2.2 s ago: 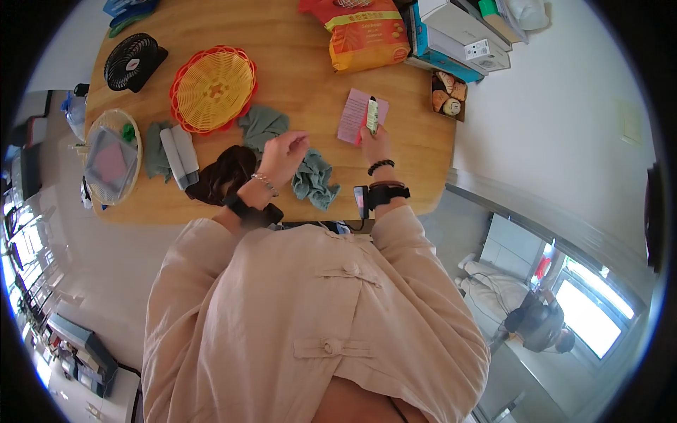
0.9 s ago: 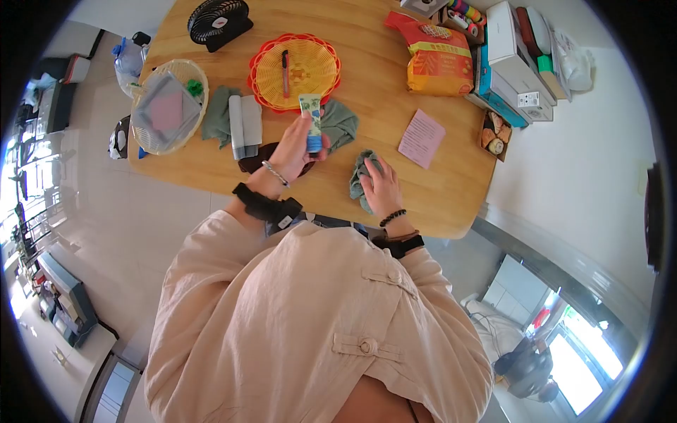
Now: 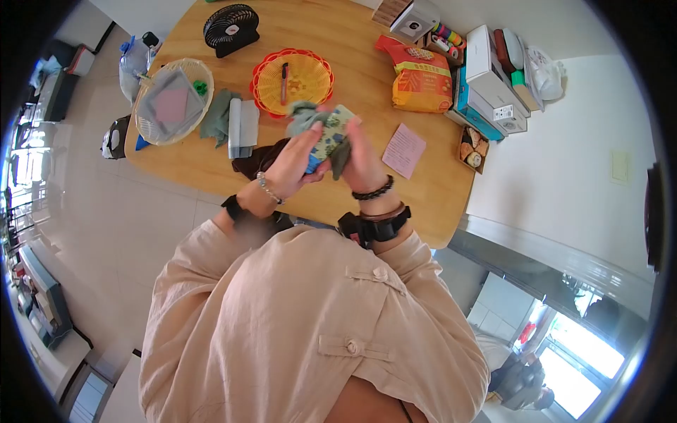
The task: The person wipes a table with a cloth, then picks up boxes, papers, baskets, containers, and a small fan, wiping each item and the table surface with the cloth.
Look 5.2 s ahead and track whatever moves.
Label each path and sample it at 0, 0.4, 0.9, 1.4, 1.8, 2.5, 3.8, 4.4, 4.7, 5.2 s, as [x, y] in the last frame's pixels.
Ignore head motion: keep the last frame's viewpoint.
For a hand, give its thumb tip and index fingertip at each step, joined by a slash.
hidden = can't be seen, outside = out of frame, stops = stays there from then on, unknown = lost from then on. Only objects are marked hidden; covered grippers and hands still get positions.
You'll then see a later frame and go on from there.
green and blue hand cream tube: [330, 137] [344, 127] [327, 145] [319, 117] [286, 84] [290, 90] [301, 60] [322, 54] [344, 99] hidden
pink printed paper: [404, 150] [404, 150] [404, 150] [404, 150] [404, 150] [396, 154] [328, 59] [344, 61] [371, 87] [380, 108]
yellow and red woven basket: [292, 82] [292, 82] [292, 82] [292, 82] [292, 82] [292, 82] [314, 51] [334, 52] [350, 63] [375, 91]
cream plastic basket: [173, 102] [173, 102] [173, 102] [173, 102] [173, 102] [173, 102] [178, 105] [184, 107] [266, 97] [304, 83]
clear square container with pink note: [171, 105] [171, 105] [171, 105] [171, 105] [171, 105] [171, 105] [173, 109] [180, 108] [268, 95] [306, 80]
green cloth: [312, 122] [307, 120] [305, 158] [320, 174] [349, 176] stops
left hand: [318, 124]/[331, 145] [318, 130]/[309, 149] [316, 124]/[326, 113] [302, 95]/[304, 97] [266, 83]/[264, 83] [252, 113]/[253, 113] [172, 140]/[174, 140] [171, 143]/[170, 137] [241, 123]/[243, 119] [280, 89]/[259, 80]
right hand: [362, 113]/[333, 106] [327, 128]/[323, 123] [315, 142]/[317, 133] [324, 138]/[319, 153] [393, 164]/[397, 161] [395, 165]/[404, 169] [348, 73]/[347, 77] [368, 78]/[365, 81] [402, 90]/[394, 92] [410, 130]/[403, 131]

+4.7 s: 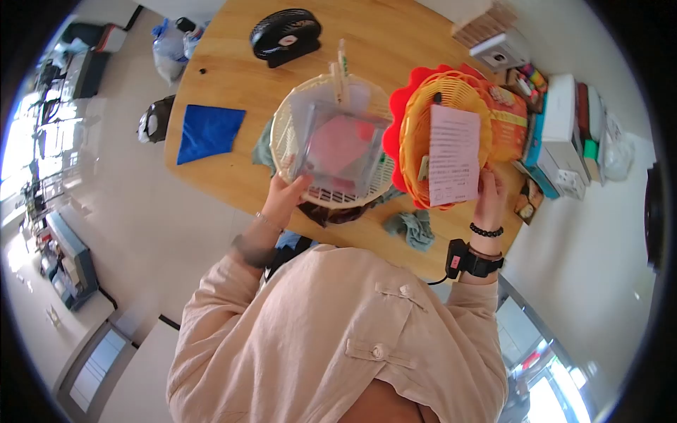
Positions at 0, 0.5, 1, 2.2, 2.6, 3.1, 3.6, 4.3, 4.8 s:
pink printed paper: [454, 154] [456, 170] [458, 169] hidden hidden [418, 41] stops
yellow and red woven basket: [442, 137] [454, 160] [455, 158] [384, 116] [390, 105] [422, 25] stops
cream plastic basket: [334, 141] [376, 118] [376, 118] [376, 118] [383, 108] [413, 26] stops
clear square container with pink note: [338, 147] [381, 122] [375, 120] [388, 122] [382, 105] [409, 12] stops
white roll of plastic bags: [304, 159] [304, 159] [304, 159] [304, 159] [304, 159] [304, 159] [302, 157] [360, 191] [466, 57]
left hand: [306, 176]/[307, 166] [350, 132]/[325, 113] [345, 119]/[331, 121] [355, 125]/[342, 124] [338, 119]/[334, 109] [292, 146]/[289, 136] [298, 166]/[287, 166] [343, 196]/[346, 180] [290, 189]/[283, 174]
right hand: [485, 168]/[477, 166] [479, 198]/[472, 197] [477, 197]/[471, 195] [427, 152]/[427, 147] [420, 139]/[412, 141] [440, 52]/[436, 52] [458, 106]/[451, 103] [372, 192]/[367, 173] [467, 65]/[471, 62]

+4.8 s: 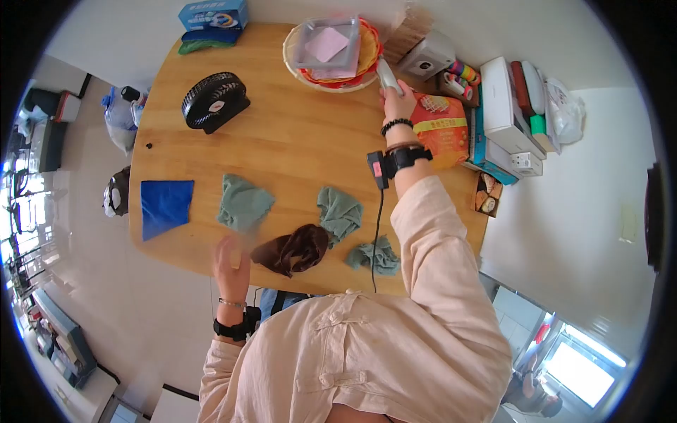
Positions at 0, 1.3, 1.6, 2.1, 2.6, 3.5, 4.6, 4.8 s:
green cloth: [340, 213] [358, 151] [263, 145] [254, 74] [242, 54] [301, 155] stops
small black fan: [215, 103] [215, 103] [215, 103] [183, 105] [165, 113] [237, 108] [497, 250] [498, 243]
left hand: [246, 251]/[235, 239] [216, 252]/[203, 239] [194, 146]/[163, 125] [175, 114]/[166, 110] [160, 122]/[150, 117] [221, 122]/[213, 101] [342, 246]/[339, 234] [329, 246]/[327, 235]
right hand: [391, 85]/[395, 80] [349, 166]/[351, 153] [271, 163]/[266, 148] [251, 90]/[252, 74] [243, 62]/[242, 49] [280, 174]/[309, 149] [488, 260]/[495, 260] [490, 253]/[498, 253]

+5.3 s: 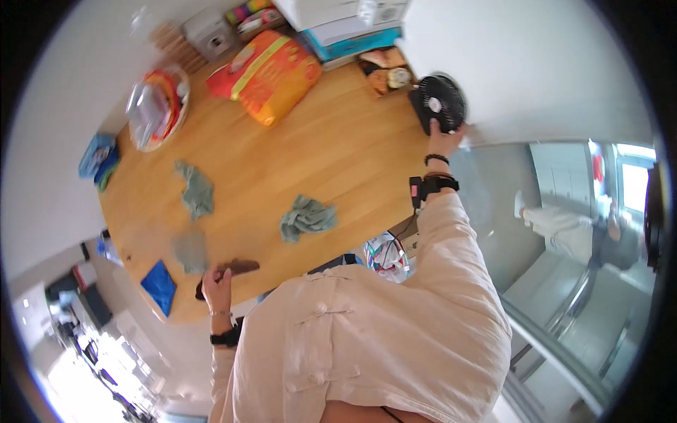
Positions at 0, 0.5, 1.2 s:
green cloth: [308, 218] [292, 218] [204, 199]
dark brown cloth: [230, 272] [226, 271] [201, 279]
left hand: [227, 272]/[217, 265] [238, 266]/[232, 252] [132, 265]/[128, 262]
right hand: [436, 121]/[461, 122] [299, 230]/[290, 212] [191, 209]/[199, 187]

